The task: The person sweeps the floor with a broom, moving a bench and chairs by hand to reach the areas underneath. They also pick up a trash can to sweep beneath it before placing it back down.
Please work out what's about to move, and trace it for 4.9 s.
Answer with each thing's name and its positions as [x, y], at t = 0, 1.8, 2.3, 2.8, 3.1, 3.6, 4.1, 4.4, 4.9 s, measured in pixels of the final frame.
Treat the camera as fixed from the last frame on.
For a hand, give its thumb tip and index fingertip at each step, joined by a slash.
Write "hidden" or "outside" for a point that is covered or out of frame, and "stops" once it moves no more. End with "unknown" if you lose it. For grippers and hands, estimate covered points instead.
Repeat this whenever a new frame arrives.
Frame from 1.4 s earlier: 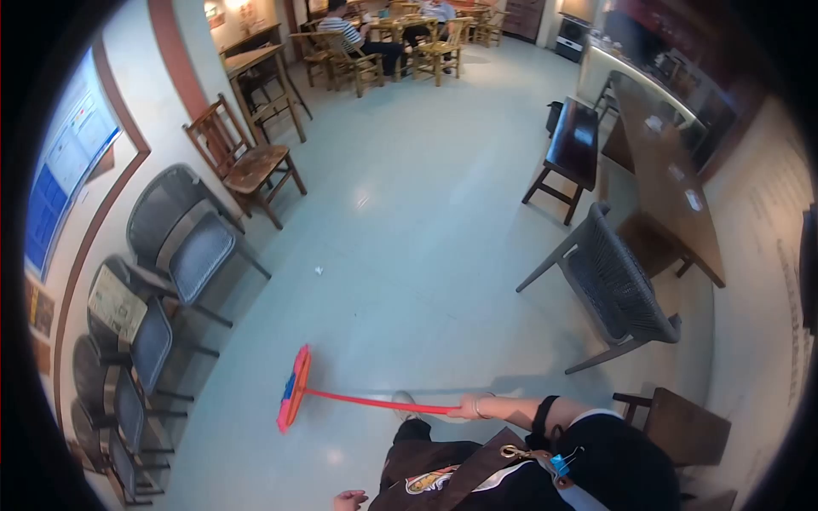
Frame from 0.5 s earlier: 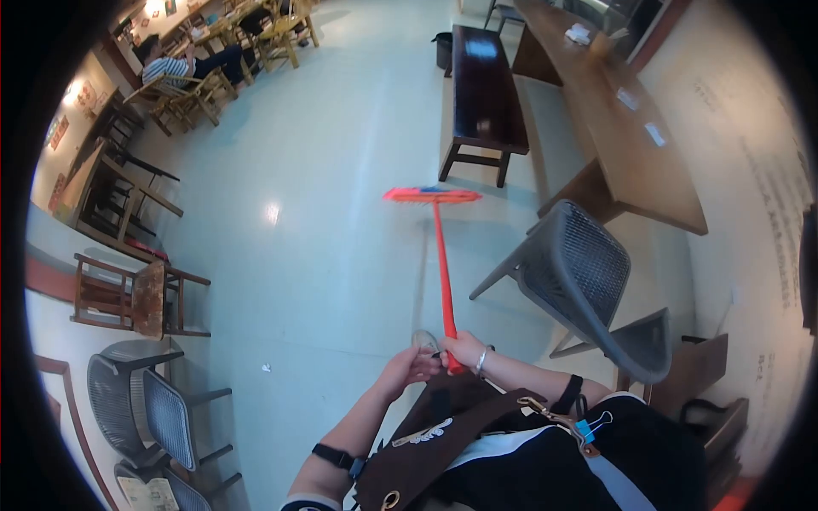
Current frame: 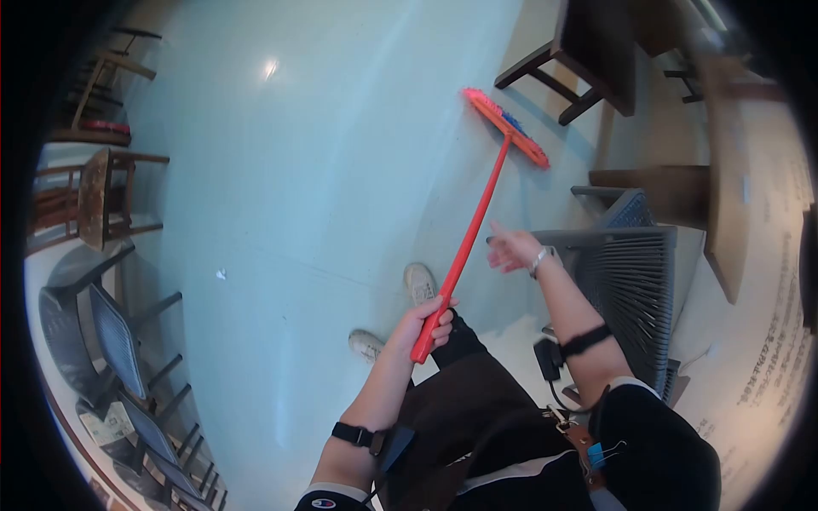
red broom with pink and blue bristles: [486, 204] [513, 4] outside outside outside outside outside outside outside
left hand: [437, 299]/[454, 304] outside/[238, 18] unknown
right hand: [491, 225]/[491, 246] [405, 51]/[397, 72] outside outside outside outside outside outside outside

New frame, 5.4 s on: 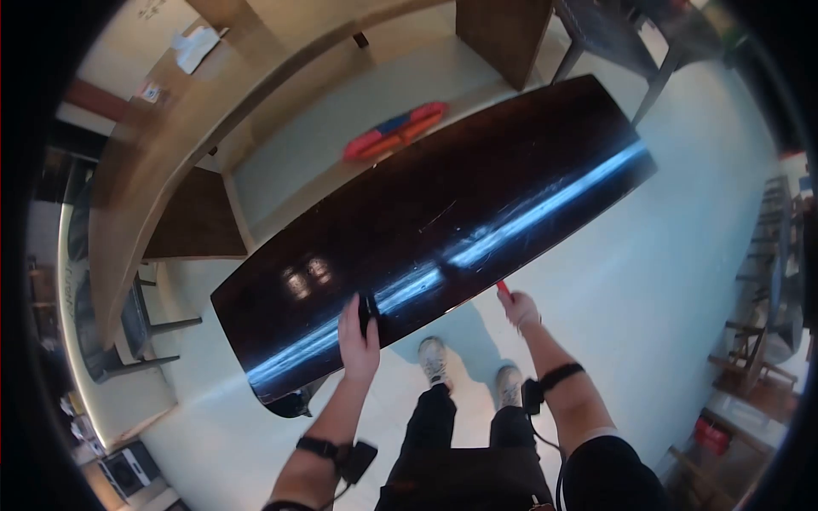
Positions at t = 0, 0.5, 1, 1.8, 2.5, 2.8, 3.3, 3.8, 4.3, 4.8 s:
red broom with pink and blue bristles: [399, 132] [530, 359] [394, 128] [524, 295] [565, 378] [543, 343] [489, 338] [554, 413] [537, 328] [521, 336]
left hand: [372, 323]/[360, 301] [397, 200]/[373, 179] [396, 202]/[376, 182] [396, 200]/[377, 181] [359, 334]/[347, 302] [368, 414]/[358, 397] [328, 440]/[328, 435] [352, 480]/[352, 475] [322, 433]/[331, 433] [300, 409]/[313, 418]
right hand: [503, 299]/[511, 311] [574, 466]/[579, 472] [493, 281]/[495, 282] [533, 335]/[533, 350] outside [577, 482]/[577, 492] [512, 393]/[522, 401] outside [557, 445]/[558, 455] [513, 391]/[530, 384]

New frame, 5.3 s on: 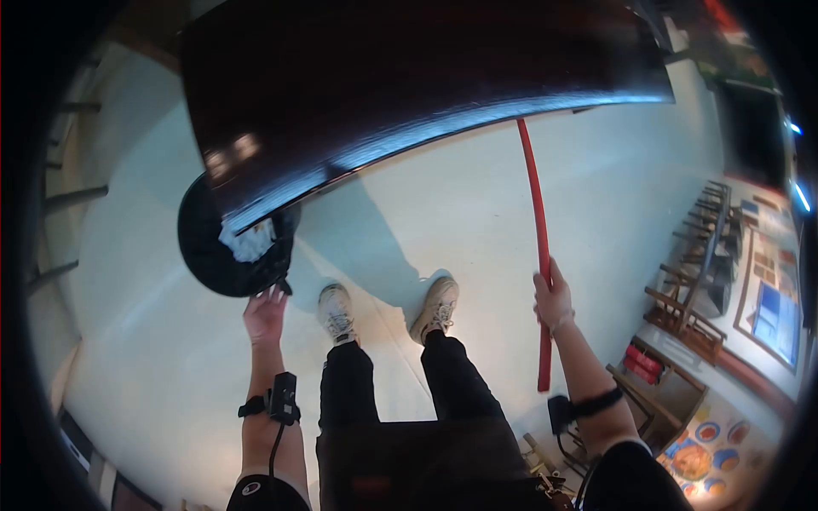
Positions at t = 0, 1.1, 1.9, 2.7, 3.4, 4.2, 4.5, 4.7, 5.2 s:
red broom with pink and blue bristles: [537, 204] [319, 372] [198, 289] [244, 357] [260, 388] [272, 61] [296, 222] [250, 351] [103, 278]
black trash can with tissues: [238, 240] [206, 472] [147, 397] [153, 395] [141, 414] [102, 386] [106, 385] [115, 389] [116, 402]
left hand: [258, 291]/[262, 279] [245, 486]/[238, 473] [167, 433]/[172, 427] [164, 431]/[173, 427] [160, 443]/[167, 435] [119, 428]/[125, 417] [126, 440]/[136, 432] [130, 438]/[138, 431] [132, 452]/[141, 447]
right hand: [538, 275]/[548, 258] [481, 481]/[482, 459] [289, 450]/[299, 422] [315, 482]/[326, 463] outside/[391, 495] [285, 278]/[314, 260] [423, 461]/[444, 419] outside/[437, 494] [239, 460]/[241, 423]

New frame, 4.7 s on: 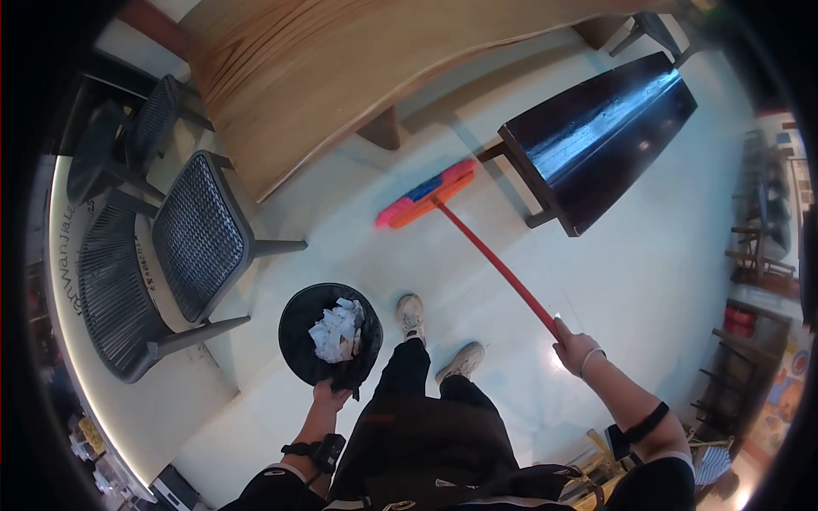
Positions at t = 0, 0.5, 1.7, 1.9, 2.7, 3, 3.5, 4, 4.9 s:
red broom with pink and blue bristles: [477, 243] [386, 231] [509, 278] [540, 343] [443, 360] [543, 410] [586, 362] [563, 403] [385, 418]
black trash can with tissues: [330, 335] [332, 341] [394, 172] stops
left hand: [328, 376]/[334, 375] [328, 385]/[335, 385] [391, 214]/[396, 222] [344, 287]/[353, 293] [370, 466]/[368, 452] [331, 453]/[334, 447] [323, 411]/[322, 406] [399, 407]/[398, 396] [364, 363]/[365, 359]
right hand: [559, 344]/[562, 317] [455, 322]/[458, 303] [566, 401]/[571, 386] [594, 457]/[599, 445] [519, 424]/[521, 410] [571, 491]/[575, 483] [582, 427]/[581, 423] [524, 480]/[516, 484] [276, 484]/[261, 485]

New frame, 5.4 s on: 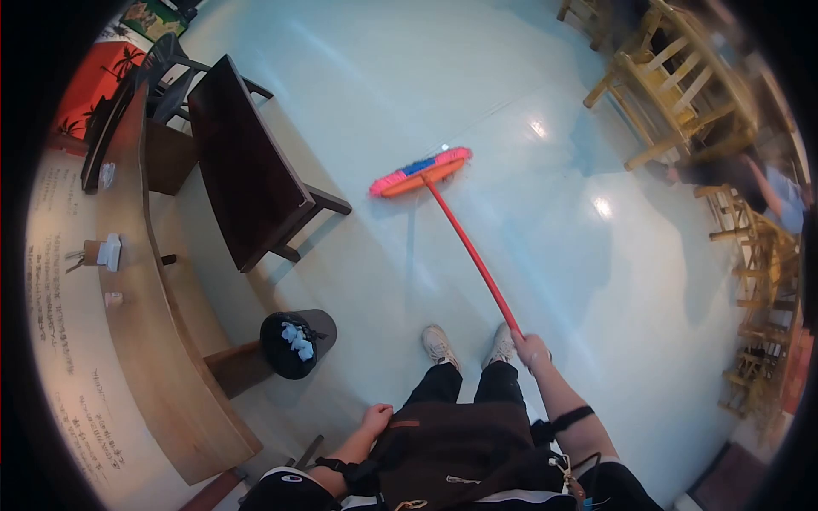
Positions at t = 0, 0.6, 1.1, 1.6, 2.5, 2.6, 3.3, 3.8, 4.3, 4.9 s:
red broom with pink and blue bristles: [456, 227] [464, 260] [383, 84] [457, 152] [352, 47] [370, 63] outside [301, 38] outside outside
left hand: [391, 410]/[392, 408] [369, 400]/[372, 400] [346, 291]/[350, 295] [328, 228]/[331, 233] [288, 135]/[291, 140] [289, 124]/[292, 129] [267, 63]/[267, 72] [244, 75]/[246, 79] [234, 77]/[237, 80] [243, 44]/[246, 47]
right hand: [513, 332]/[520, 348] [536, 401]/[544, 407] [433, 157]/[445, 174] [566, 262]/[570, 264] [402, 72]/[413, 82] [425, 78]/[436, 89] [326, 8]/[335, 14] [319, 24]/[327, 29] [291, 7]/[297, 12] outside

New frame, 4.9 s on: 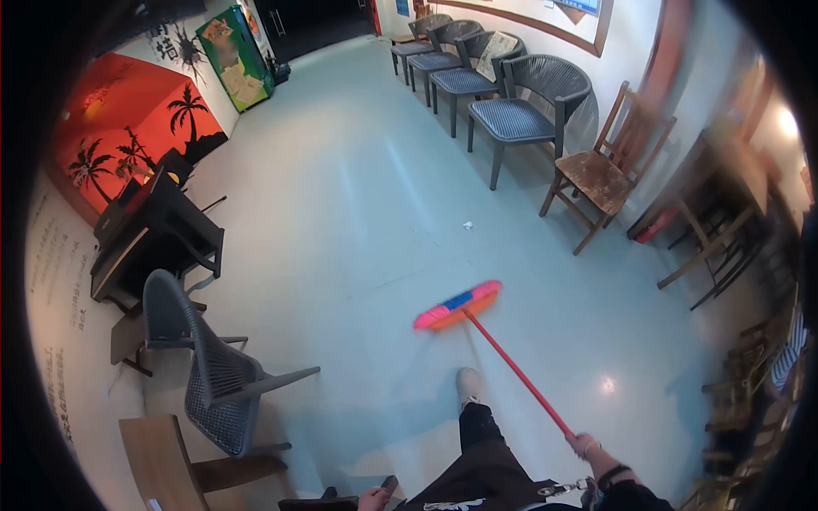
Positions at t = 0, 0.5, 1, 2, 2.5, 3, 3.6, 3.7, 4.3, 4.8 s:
red broom with pink and blue bristles: [501, 353] [476, 248] [442, 227] [386, 195] [441, 216] [433, 149] [420, 212] [414, 206] [353, 116] [393, 156]
left hand: [383, 491]/[385, 492] [391, 434]/[393, 434] unknown
right hand: [564, 436]/[573, 449] [560, 308]/[570, 320] unknown

